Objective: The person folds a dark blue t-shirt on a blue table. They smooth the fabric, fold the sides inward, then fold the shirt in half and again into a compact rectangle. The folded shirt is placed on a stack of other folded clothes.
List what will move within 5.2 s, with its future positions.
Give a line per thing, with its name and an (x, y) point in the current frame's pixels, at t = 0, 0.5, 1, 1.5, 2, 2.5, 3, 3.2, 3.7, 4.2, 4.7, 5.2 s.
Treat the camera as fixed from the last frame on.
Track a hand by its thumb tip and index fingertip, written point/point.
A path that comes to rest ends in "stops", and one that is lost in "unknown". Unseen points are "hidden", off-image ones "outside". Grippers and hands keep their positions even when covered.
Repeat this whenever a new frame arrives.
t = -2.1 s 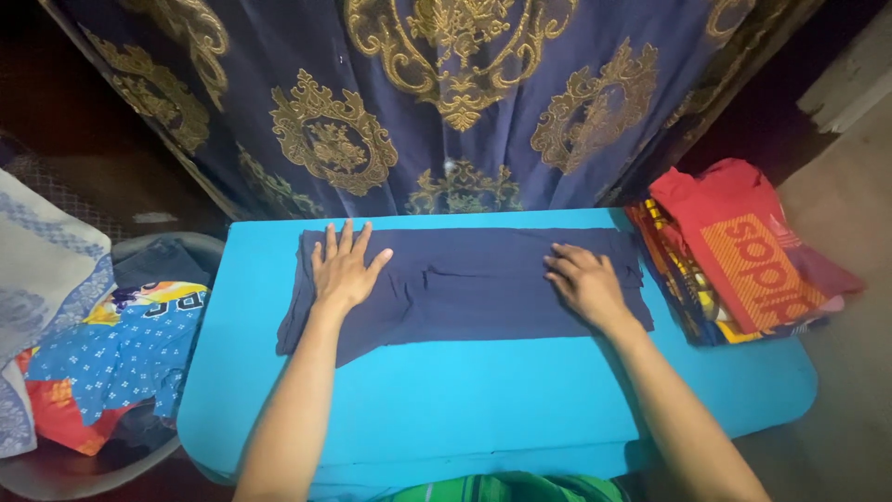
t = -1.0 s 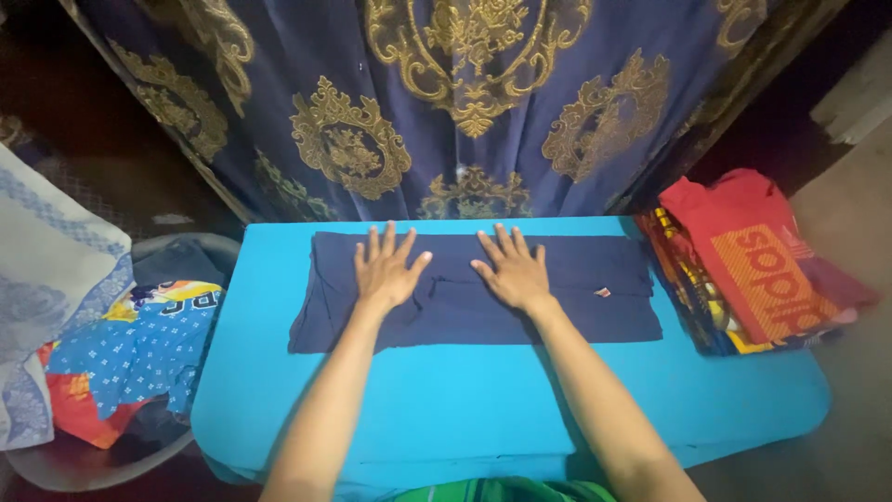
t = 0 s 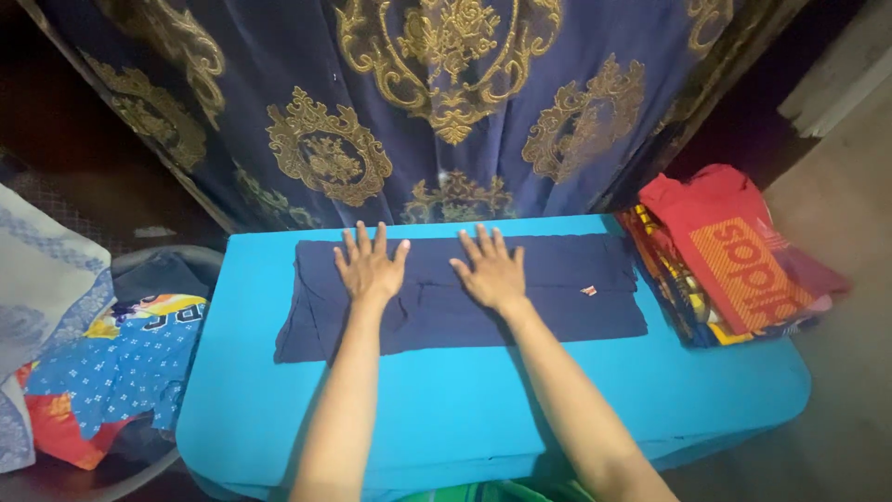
left hand: (406, 242)/(381, 228) (363, 247)/(337, 233) (402, 250)/(379, 228) (342, 246)/(318, 235) (328, 234)/(311, 235) (409, 253)/(382, 233) (400, 245)/(367, 221) (443, 265)/(430, 239) (387, 244)/(355, 228) (417, 254)/(399, 231) (398, 241)/(369, 218) (382, 246)/(353, 228)
right hand: (450, 260)/(461, 235) (565, 242)/(585, 225) (478, 272)/(481, 244) (577, 239)/(594, 229) (614, 241)/(621, 234) (504, 259)/(511, 235) (528, 245)/(546, 224) (474, 274)/(473, 246) (543, 242)/(563, 224) (498, 258)/(507, 232) (510, 252)/(522, 227) (535, 249)/(551, 229)

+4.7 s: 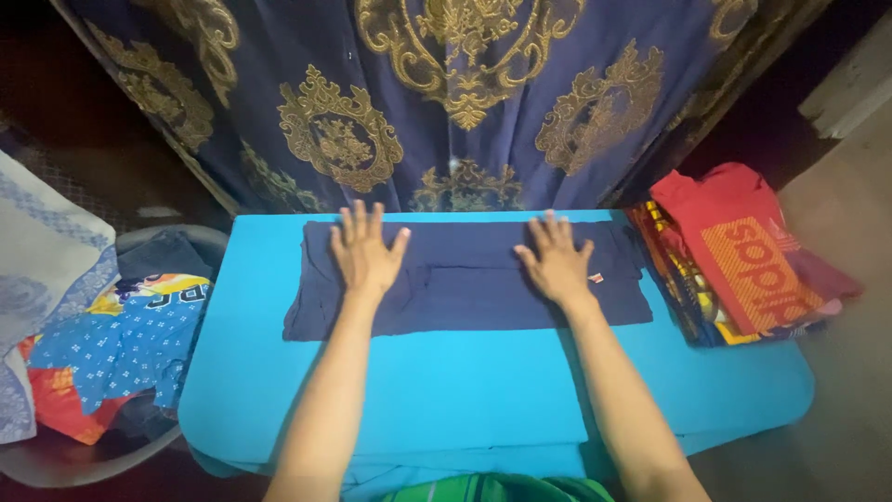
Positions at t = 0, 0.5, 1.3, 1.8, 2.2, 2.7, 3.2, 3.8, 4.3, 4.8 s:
left hand: (407, 231)/(378, 207) (390, 235)/(361, 216) (388, 233)/(356, 212) (396, 236)/(366, 215) (425, 252)/(412, 227) (419, 242)/(391, 216) (426, 251)/(404, 225) (412, 249)/(389, 225) (434, 256)/(412, 227) (450, 266)/(437, 236)
right hand: (518, 247)/(531, 223) (543, 245)/(560, 226) (551, 238)/(566, 225) (537, 243)/(548, 226) (502, 262)/(505, 239) (521, 247)/(532, 221) (520, 250)/(532, 229) (524, 251)/(536, 230) (512, 255)/(524, 231) (494, 268)/(496, 240)

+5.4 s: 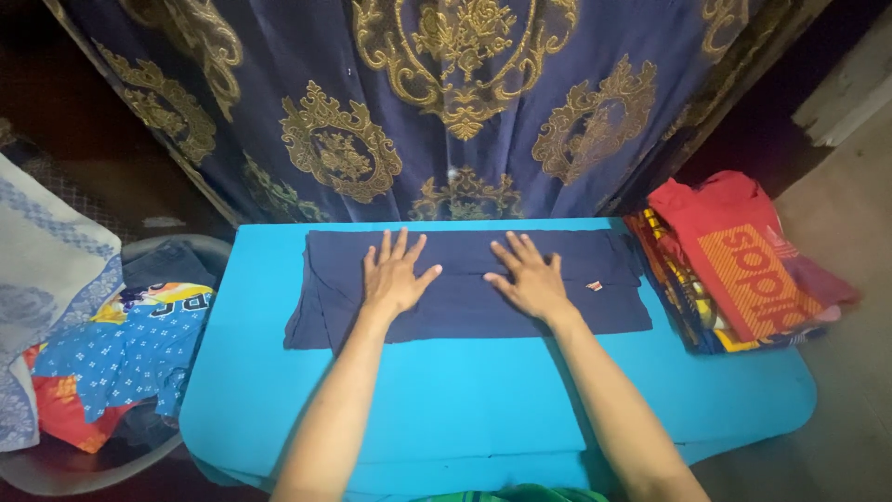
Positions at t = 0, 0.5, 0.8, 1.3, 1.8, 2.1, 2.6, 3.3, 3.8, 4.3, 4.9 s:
left hand: (439, 265)/(422, 238) (433, 265)/(418, 234) (413, 252)/(390, 231) (421, 261)/(402, 237) (419, 260)/(392, 235) (390, 249)/(354, 233) (404, 256)/(375, 233) (394, 250)/(362, 232) (417, 261)/(387, 233) (373, 247)/(336, 230) (427, 262)/(396, 235)
right hand: (486, 276)/(491, 247) (484, 275)/(493, 244) (512, 258)/(527, 234) (498, 267)/(511, 241) (489, 271)/(497, 246) (525, 251)/(544, 235) (507, 264)/(517, 240) (527, 252)/(547, 234) (485, 280)/(493, 247) (537, 249)/(562, 233) (489, 278)/(497, 247)

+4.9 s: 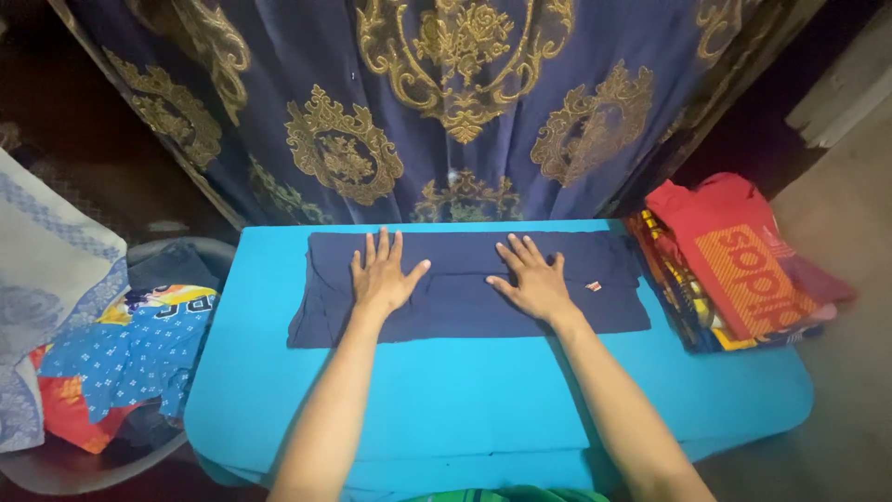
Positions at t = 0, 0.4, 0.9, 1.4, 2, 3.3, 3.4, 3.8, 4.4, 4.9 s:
left hand: (428, 263)/(398, 236) (380, 250)/(345, 233) (406, 252)/(373, 223) (383, 253)/(352, 234) (441, 273)/(418, 245) (382, 244)/(350, 222) (407, 252)/(380, 226) (390, 256)/(361, 236) (417, 261)/(392, 236) (408, 257)/(376, 228)
right hand: (489, 278)/(498, 248) (530, 257)/(551, 239) (504, 264)/(517, 237) (521, 262)/(536, 240) (483, 286)/(487, 254) (529, 249)/(546, 235) (512, 261)/(525, 238) (533, 257)/(552, 240) (499, 273)/(504, 249) (512, 265)/(525, 239)

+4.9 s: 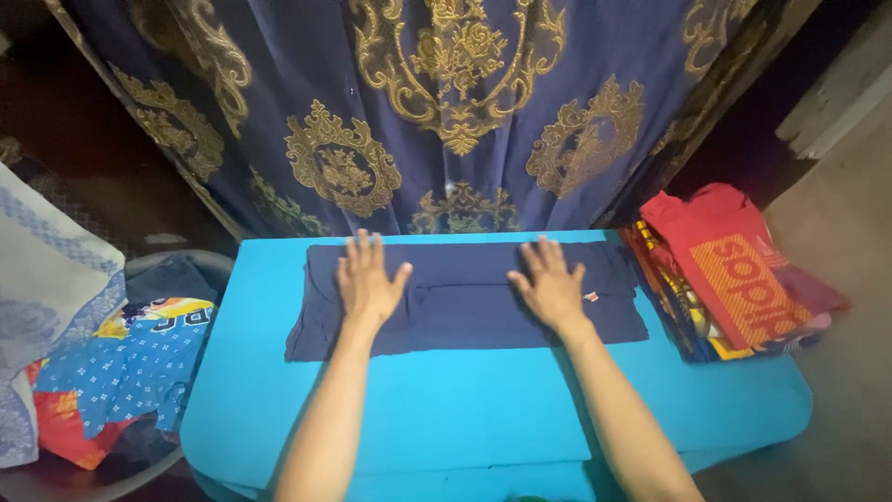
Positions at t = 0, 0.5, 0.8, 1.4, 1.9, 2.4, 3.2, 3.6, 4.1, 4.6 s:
left hand: (408, 266)/(377, 238) (398, 271)/(374, 246) (399, 290)/(372, 260) (365, 357)/(366, 353) (359, 327)/(354, 331) (343, 268)/(334, 265) (385, 275)/(368, 259) (411, 265)/(382, 247) (412, 265)/(383, 247) (424, 274)/(392, 250)
right hand: (511, 274)/(524, 249) (547, 266)/(565, 248) (507, 279)/(516, 258) (511, 278)/(530, 254) (407, 325)/(394, 316) (410, 276)/(418, 268) (552, 258)/(572, 247) (570, 265)/(598, 255) (558, 263)/(582, 253) (505, 278)/(516, 255)

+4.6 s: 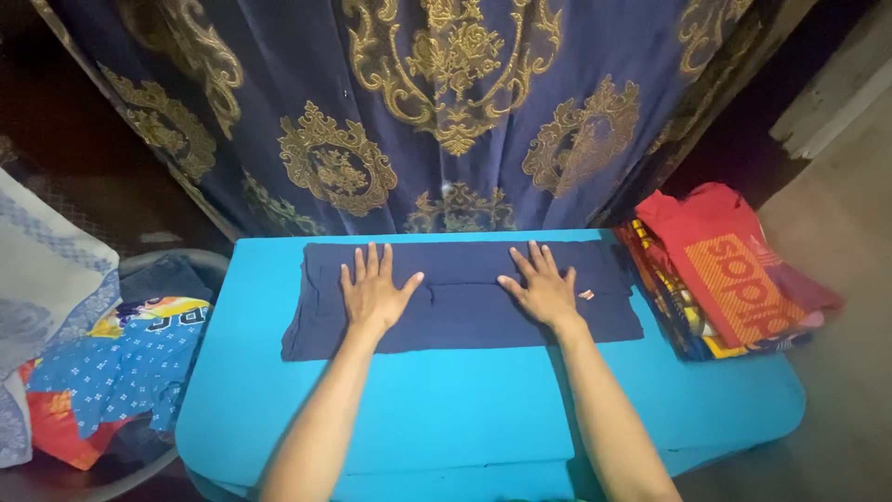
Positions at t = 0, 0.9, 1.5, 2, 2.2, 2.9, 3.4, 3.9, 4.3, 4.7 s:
dark blue t-shirt: (463, 296) (463, 296) (463, 296) (463, 296) (463, 296) (463, 296) (462, 297) (428, 295) (411, 298) (395, 296)
left hand: (420, 274)/(387, 250) (404, 268)/(374, 249) (403, 269)/(370, 250) (394, 267)/(360, 243) (398, 272)/(365, 250) (382, 263)/(348, 246) (413, 274)/(384, 250) (443, 271)/(443, 253) (452, 286)/(443, 274) (386, 282)/(375, 261)
right hand: (501, 277)/(511, 254) (528, 267)/(545, 247) (501, 278)/(510, 255) (560, 261)/(587, 252) (565, 262)/(592, 253) (575, 262)/(614, 259) (586, 266)/(610, 268) (526, 264)/(546, 232) (510, 265)/(509, 249) (511, 274)/(507, 260)

